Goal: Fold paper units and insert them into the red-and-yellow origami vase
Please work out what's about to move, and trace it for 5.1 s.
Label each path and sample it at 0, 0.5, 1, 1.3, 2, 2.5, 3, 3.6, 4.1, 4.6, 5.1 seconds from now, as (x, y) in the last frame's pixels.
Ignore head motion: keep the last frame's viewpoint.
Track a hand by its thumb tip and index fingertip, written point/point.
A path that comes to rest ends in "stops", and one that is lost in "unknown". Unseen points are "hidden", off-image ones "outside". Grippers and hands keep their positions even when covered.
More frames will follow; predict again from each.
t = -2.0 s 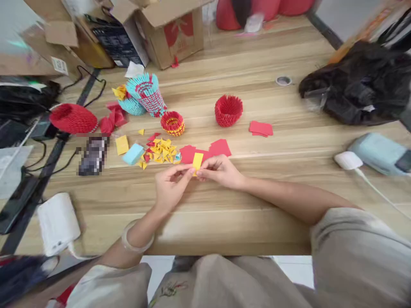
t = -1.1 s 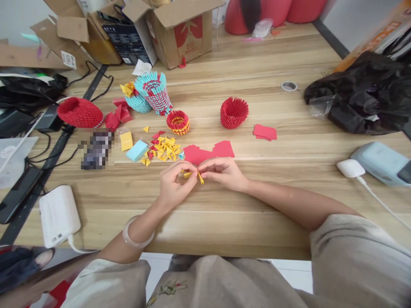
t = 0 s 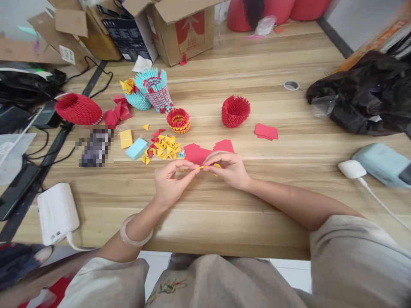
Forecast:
yellow origami paper: (201, 168) (201, 168) (201, 170) (199, 173) (202, 170) (195, 176) (194, 178) (202, 178) (198, 166) stops
left hand: (200, 171)/(195, 167) (201, 173)/(194, 170) (200, 173)/(194, 174) (200, 169)/(198, 169) (204, 170)/(199, 165) (201, 172)/(201, 173) (201, 172)/(199, 173) (201, 176)/(199, 180) (199, 168)/(196, 169) (200, 168)/(199, 165) (203, 171)/(202, 165)
right hand: (203, 171)/(205, 169) (203, 171)/(205, 168) (205, 172)/(204, 169) (203, 172)/(203, 171) (201, 181)/(200, 167) (206, 171)/(202, 173) (208, 175)/(200, 177) (200, 170)/(203, 173) (204, 177)/(199, 177) (202, 172)/(201, 172) (202, 169)/(203, 168)

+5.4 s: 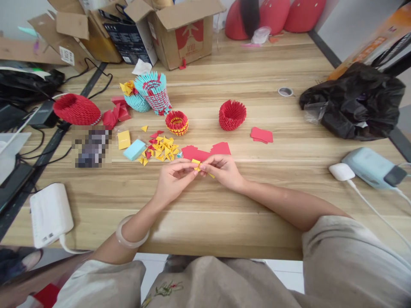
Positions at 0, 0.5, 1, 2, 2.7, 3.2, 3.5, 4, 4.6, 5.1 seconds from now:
yellow origami paper: (196, 164) (196, 167) (200, 170) (198, 175) stops
left hand: (200, 171)/(200, 166) (196, 172)/(183, 171) (195, 174)/(197, 174) (197, 173)/(200, 173) (197, 175)/(202, 176) (196, 172)/(198, 171) (197, 172)/(199, 170) (197, 172)/(199, 170) (197, 172)/(198, 170) (198, 174)/(201, 172)

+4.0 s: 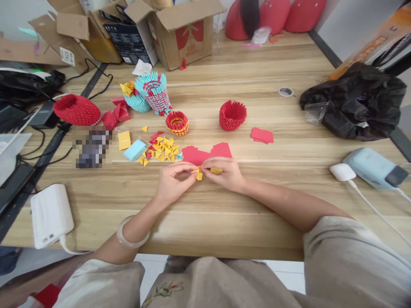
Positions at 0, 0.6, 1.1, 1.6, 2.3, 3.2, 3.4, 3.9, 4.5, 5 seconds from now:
yellow origami paper: (198, 175) (198, 173) (198, 176) (198, 174) (193, 166) (195, 167) (197, 168) (194, 166) (196, 166) (198, 173)
left hand: (197, 173)/(199, 170) (197, 173)/(199, 170) (198, 174)/(201, 172) (197, 172)/(199, 170) (194, 169)/(193, 162) (198, 171)/(196, 165) (198, 170)/(196, 168) (198, 170)/(194, 165) (198, 170)/(196, 168) (198, 171)/(188, 172)

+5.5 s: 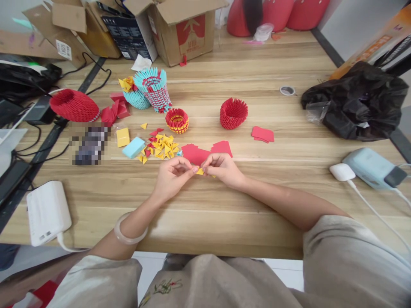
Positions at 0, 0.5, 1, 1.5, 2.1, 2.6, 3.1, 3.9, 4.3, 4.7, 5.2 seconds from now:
yellow origami paper: (200, 172) (202, 172) (202, 173) (200, 172) (199, 177) (198, 171) (199, 167) (194, 159) (183, 150) (175, 148) (172, 150)
yellow origami paper: (214, 176) (214, 176) (214, 176) (214, 176) (214, 176) (214, 176) (214, 176) (214, 176) (214, 176) (189, 192) (200, 166)
red paper sheet: (202, 156) (202, 156) (202, 156) (202, 156) (202, 156) (202, 156) (202, 156) (202, 156) (202, 156) (195, 176) (198, 162)
left hand: (200, 170)/(191, 171) (197, 175)/(193, 177) (196, 179)/(198, 183) (200, 170)/(199, 174) (201, 180)/(196, 182) (197, 172)/(196, 174) (198, 171)/(197, 169) (191, 163)/(192, 166) (180, 156)/(183, 158) (174, 152)/(177, 158) (172, 155)/(172, 162)
right hand: (203, 172)/(205, 169) (203, 171)/(206, 170) (200, 171)/(205, 170) (200, 171)/(206, 169) (199, 175)/(201, 172) (200, 175)/(198, 172) (200, 172)/(201, 168) (199, 167)/(199, 161) (201, 176)/(209, 169) (203, 190)/(204, 192) (213, 163)/(205, 159)

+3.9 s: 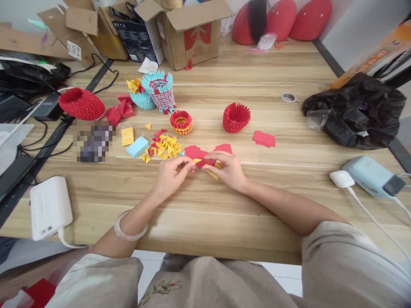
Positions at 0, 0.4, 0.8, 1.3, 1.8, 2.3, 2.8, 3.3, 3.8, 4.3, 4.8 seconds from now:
yellow origami paper: (196, 160) (186, 151) (178, 148) (175, 150) hidden hidden hidden hidden hidden hidden hidden
yellow origami paper: (214, 172) (214, 172) (199, 188) (211, 164) (206, 158) (181, 159) (176, 154) (190, 163) (194, 169) (195, 161) (196, 168)
red paper sheet: (204, 157) (204, 157) (197, 176) (202, 162) (205, 154) stops
left hand: (194, 164)/(195, 167) (184, 156)/(186, 159) (177, 152)/(180, 159) (175, 155)/(175, 162) (189, 159)/(185, 165) (181, 155)/(172, 156) (176, 151)/(174, 144) (188, 162)/(194, 157) (194, 165)/(197, 165) (198, 167)/(200, 169) (198, 166)/(196, 161)
right hand: (201, 168)/(202, 162) (202, 177)/(210, 170) (205, 191)/(205, 193) (215, 164)/(207, 160) (212, 156)/(206, 155) (326, 157)/(335, 149) unknown

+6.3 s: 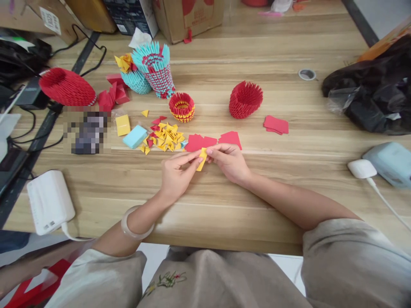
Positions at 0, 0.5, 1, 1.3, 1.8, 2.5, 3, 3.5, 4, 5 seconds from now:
left hand: (203, 160)/(203, 151) (205, 161)/(206, 155) (201, 160)/(203, 154) (202, 159)/(201, 152) (196, 153)/(192, 142) (202, 158)/(198, 157) (202, 159)/(201, 157) (203, 160)/(203, 161) (201, 160)/(199, 166) (204, 160)/(199, 154)
right hand: (207, 152)/(207, 152) (208, 150)/(212, 153) (203, 155)/(205, 158) (201, 159)/(205, 163) (204, 154)/(207, 157) (202, 167)/(200, 159) (204, 160)/(204, 154) (204, 162)/(205, 156) (205, 158)/(205, 157) (201, 170)/(201, 155)

